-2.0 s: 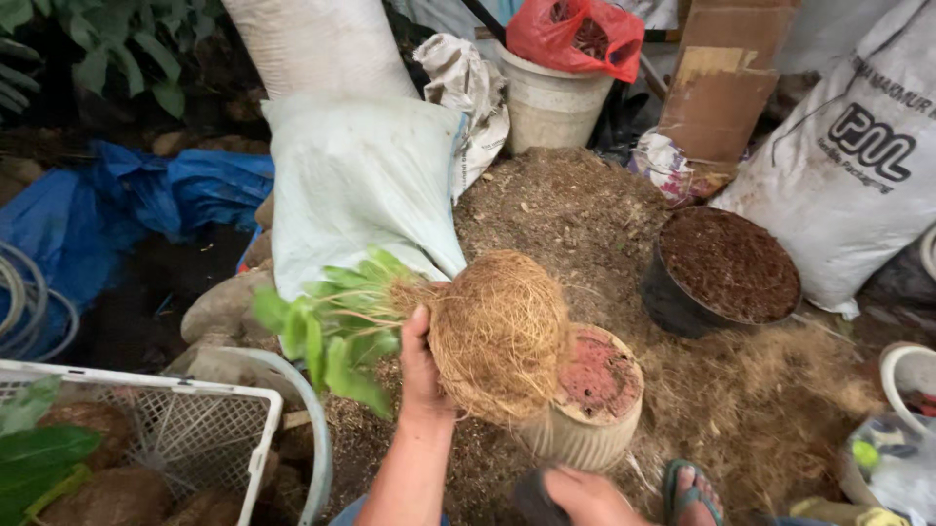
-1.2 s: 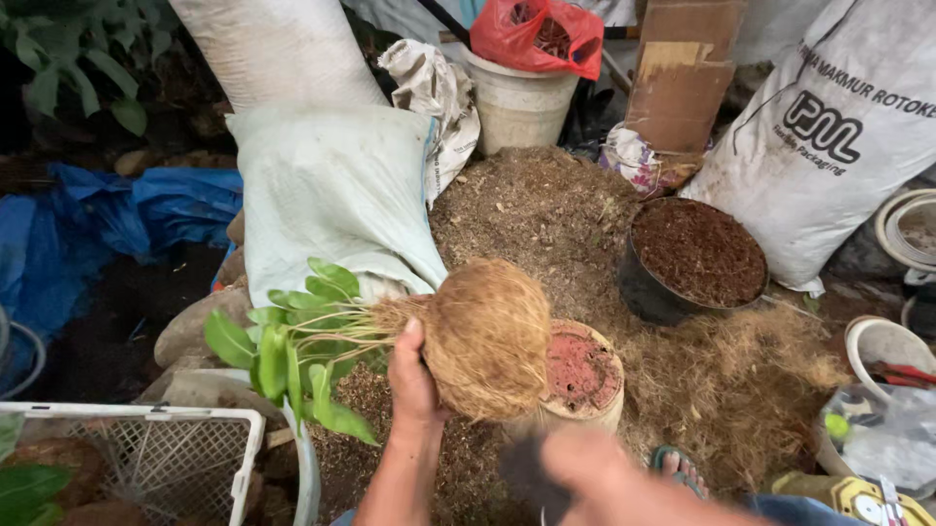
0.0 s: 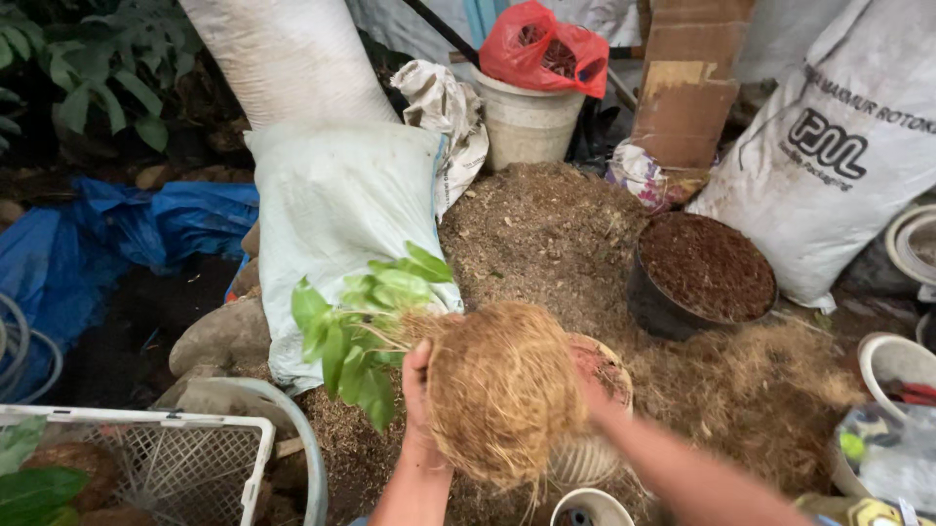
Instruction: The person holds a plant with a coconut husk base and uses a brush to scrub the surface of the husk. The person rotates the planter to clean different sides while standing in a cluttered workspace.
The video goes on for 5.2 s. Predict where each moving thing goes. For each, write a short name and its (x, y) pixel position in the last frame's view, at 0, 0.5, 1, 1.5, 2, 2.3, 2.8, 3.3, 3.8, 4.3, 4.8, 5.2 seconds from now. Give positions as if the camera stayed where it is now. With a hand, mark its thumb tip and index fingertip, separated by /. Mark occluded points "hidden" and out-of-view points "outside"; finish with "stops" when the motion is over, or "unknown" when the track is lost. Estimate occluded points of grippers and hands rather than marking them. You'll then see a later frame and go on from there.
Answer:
leafy plant with coconut husk ball base: (494, 387) (508, 396) (548, 382) (574, 412) (532, 373) (537, 370) (568, 401) (581, 417) (543, 365) (575, 414) (586, 422) (594, 414)
left hand: (431, 343)/(472, 329) (448, 343)/(480, 328) (490, 326)/(512, 344) (536, 358)/(564, 365) (479, 333)/(520, 324) (483, 329)/(518, 324) (515, 356)/(539, 350) (539, 362)/(561, 354) (486, 339)/(529, 326) (518, 362)/(559, 356) (545, 365)/(571, 373) (533, 357)/(577, 362)
right hand: (525, 396)/(512, 390) (565, 305)/(552, 297) (577, 311)/(559, 316) (617, 328)/(603, 326) (570, 431)/(565, 394) (624, 515)/(597, 486) (588, 405)/(579, 375) (648, 384)/(641, 364) (584, 511)/(578, 497) (606, 343)/(586, 337) (627, 338)/(614, 343) (620, 345)/(604, 343)

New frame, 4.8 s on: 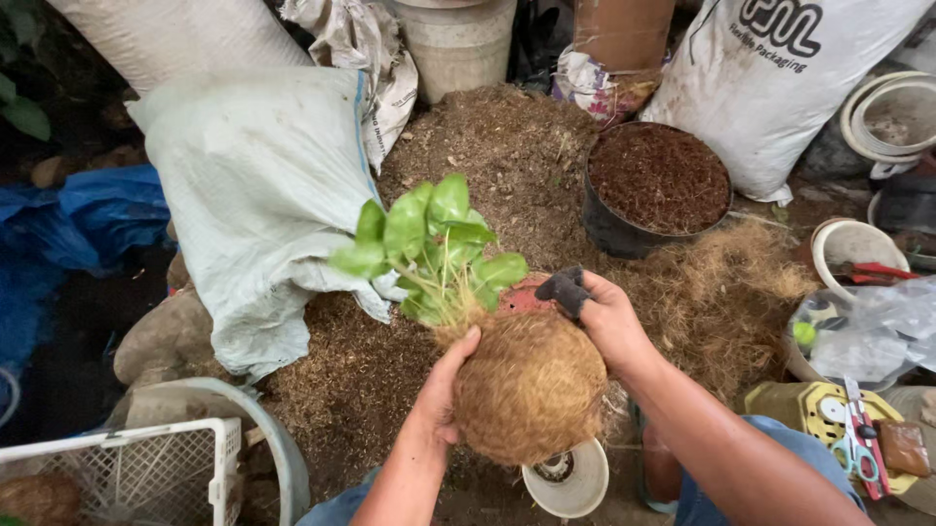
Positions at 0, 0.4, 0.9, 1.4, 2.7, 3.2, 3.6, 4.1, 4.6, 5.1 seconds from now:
leafy plant with coconut husk ball base: (522, 381) (527, 373) (485, 349) (495, 355) (512, 368) (468, 340) (511, 383) (467, 332) (511, 385) (520, 372)
left hand: (472, 331)/(507, 332) (457, 325)/(508, 321) (417, 313)/(466, 304) (422, 319)/(471, 305) (443, 328)/(478, 314) (394, 311)/(447, 296) (444, 329)/(483, 322) (399, 309)/(454, 287) (432, 337)/(488, 324) (463, 327)/(509, 328)
right hand: (554, 288)/(543, 295) (553, 294)/(538, 294) (564, 412)/(549, 396) (529, 445)/(522, 420) (557, 279)/(547, 272) (554, 492)/(551, 464) (542, 296)/(535, 291) (542, 496)/(530, 465) (543, 297)/(525, 299) (558, 291)/(547, 292)

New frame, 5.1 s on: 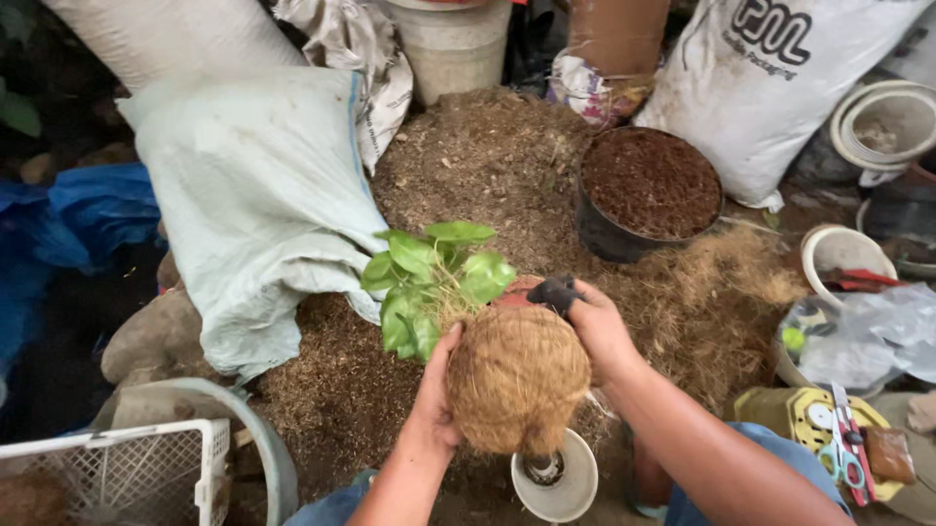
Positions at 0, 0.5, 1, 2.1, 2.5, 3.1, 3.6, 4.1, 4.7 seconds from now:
leafy plant with coconut husk ball base: (512, 374) (450, 345) (496, 373) (499, 406) (471, 360) (493, 388) (469, 368) (503, 406) (479, 383)
left hand: (455, 328)/(501, 330) (389, 310)/(436, 304) (451, 324)/(488, 329) (450, 335)/(484, 340) (416, 317)/(457, 316) (435, 330)/(474, 331) (416, 318)/(455, 320) (453, 336)/(483, 339) (440, 341)/(451, 326)
right hand: (550, 294)/(540, 295) (544, 452)/(531, 436) (552, 352)/(541, 338) (543, 313)/(536, 305) (541, 491)/(539, 472) (524, 354)/(519, 324) (564, 455)/(548, 426) (530, 335)/(518, 318) (562, 370)/(544, 349)

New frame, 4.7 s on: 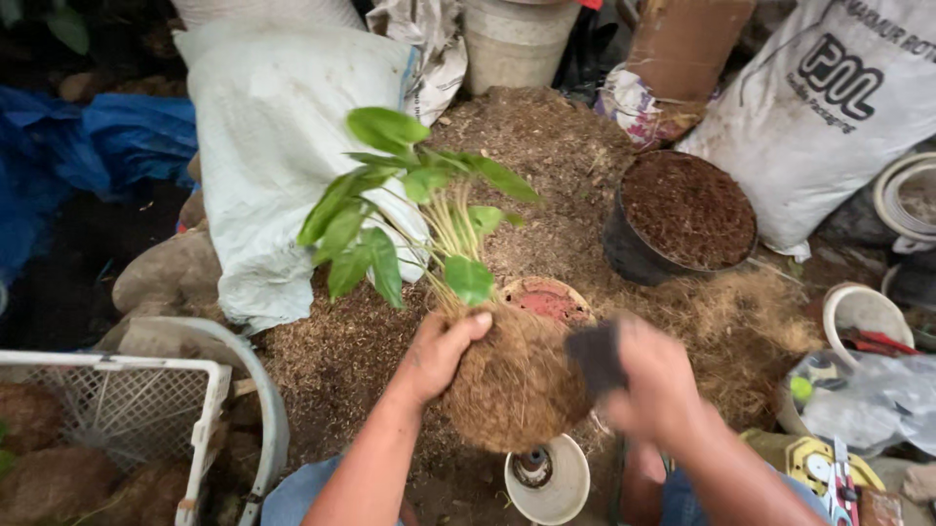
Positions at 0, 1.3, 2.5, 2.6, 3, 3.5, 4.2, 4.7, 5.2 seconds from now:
leafy plant with coconut husk ball base: (512, 371) (538, 313) (538, 332) (539, 333) (545, 332) (524, 328) (596, 313) (560, 311) (578, 294)
left hand: (481, 322)/(490, 309) (450, 273)/(478, 263) (461, 280)/(503, 287) (462, 281)/(504, 291) (441, 292)/(490, 284) (436, 284)/(490, 272) (526, 328)/(509, 265) (477, 294)/(500, 269) (477, 282)/(488, 259)
right hand: (597, 372)/(583, 349) (618, 289)/(564, 289) (632, 276)/(551, 278) (629, 288)/(550, 286) (624, 291)/(564, 286) (613, 300)/(564, 295) (663, 285)/(598, 283) (598, 282)/(545, 280) (580, 273)/(536, 269)

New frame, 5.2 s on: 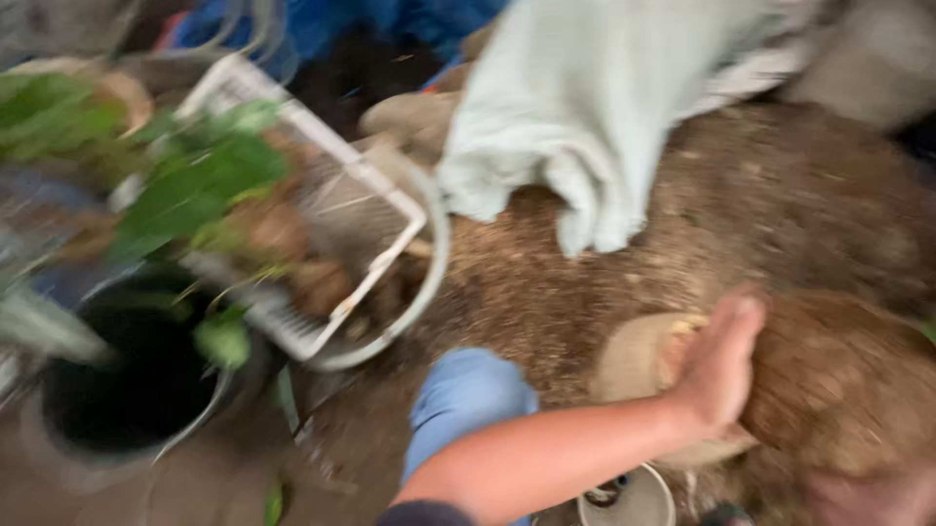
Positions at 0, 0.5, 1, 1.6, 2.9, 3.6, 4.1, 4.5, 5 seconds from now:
leafy plant with coconut husk ball base: (837, 383) (772, 356) (752, 366) (834, 397) (794, 383) (789, 399) (819, 380) (743, 358) (828, 390)
left hand: (746, 303)/(743, 284) (707, 285)/(771, 297) (662, 288)/(721, 302) (812, 488)/(828, 331) (738, 330)/(742, 300) (752, 318)/(766, 300) (698, 318)/(746, 298) (704, 276)/(762, 296) (799, 406)/(776, 280)
right hand: (844, 363)/(782, 325) (881, 429)/(860, 392) (867, 402)/(805, 349) (893, 420)/(816, 356) (918, 431)/(850, 369) (903, 394)/(813, 340) outside/(866, 348) (859, 371)/(847, 337) outside/(867, 354)

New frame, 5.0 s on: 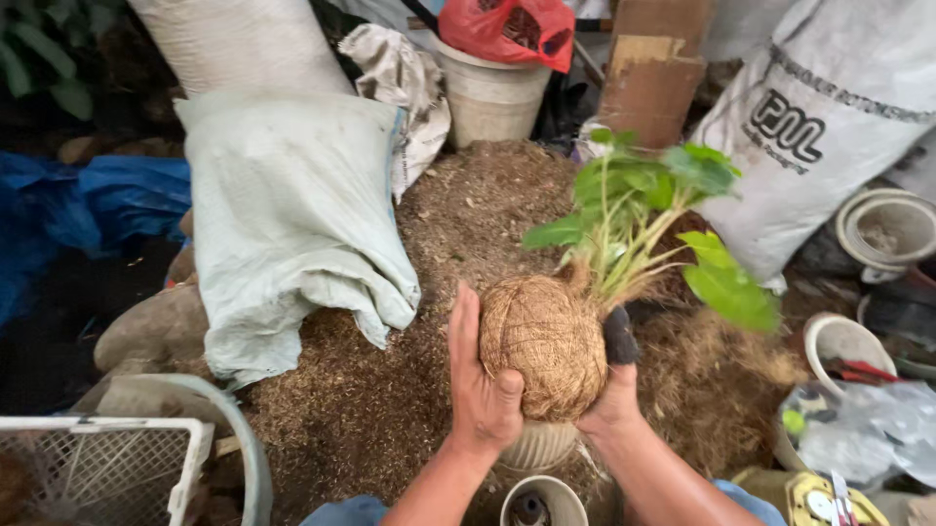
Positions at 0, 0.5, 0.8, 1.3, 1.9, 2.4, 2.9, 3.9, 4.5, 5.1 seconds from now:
leafy plant with coconut husk ball base: (544, 342) (559, 338) (559, 344) (548, 342) (534, 343) (528, 344) (519, 356) (503, 347) (530, 331) (511, 350)
left hand: (509, 377)/(467, 293) (573, 429)/(504, 323) (590, 466)/(543, 377) (572, 451)/(519, 352) (430, 325)/(484, 301) (449, 323)/(501, 306) (444, 314)/(492, 306) (424, 330)/(480, 302) (430, 342)/(485, 317) (466, 325)/(502, 314)
right hand: (618, 317)/(564, 295) (637, 304)/(563, 293) (630, 318)/(569, 306) (634, 317)/(568, 304) (627, 330)/(625, 285) (624, 324)/(570, 303) (617, 316)/(558, 306) (594, 316)/(551, 303) (603, 307)/(552, 290) (581, 318)/(564, 306)

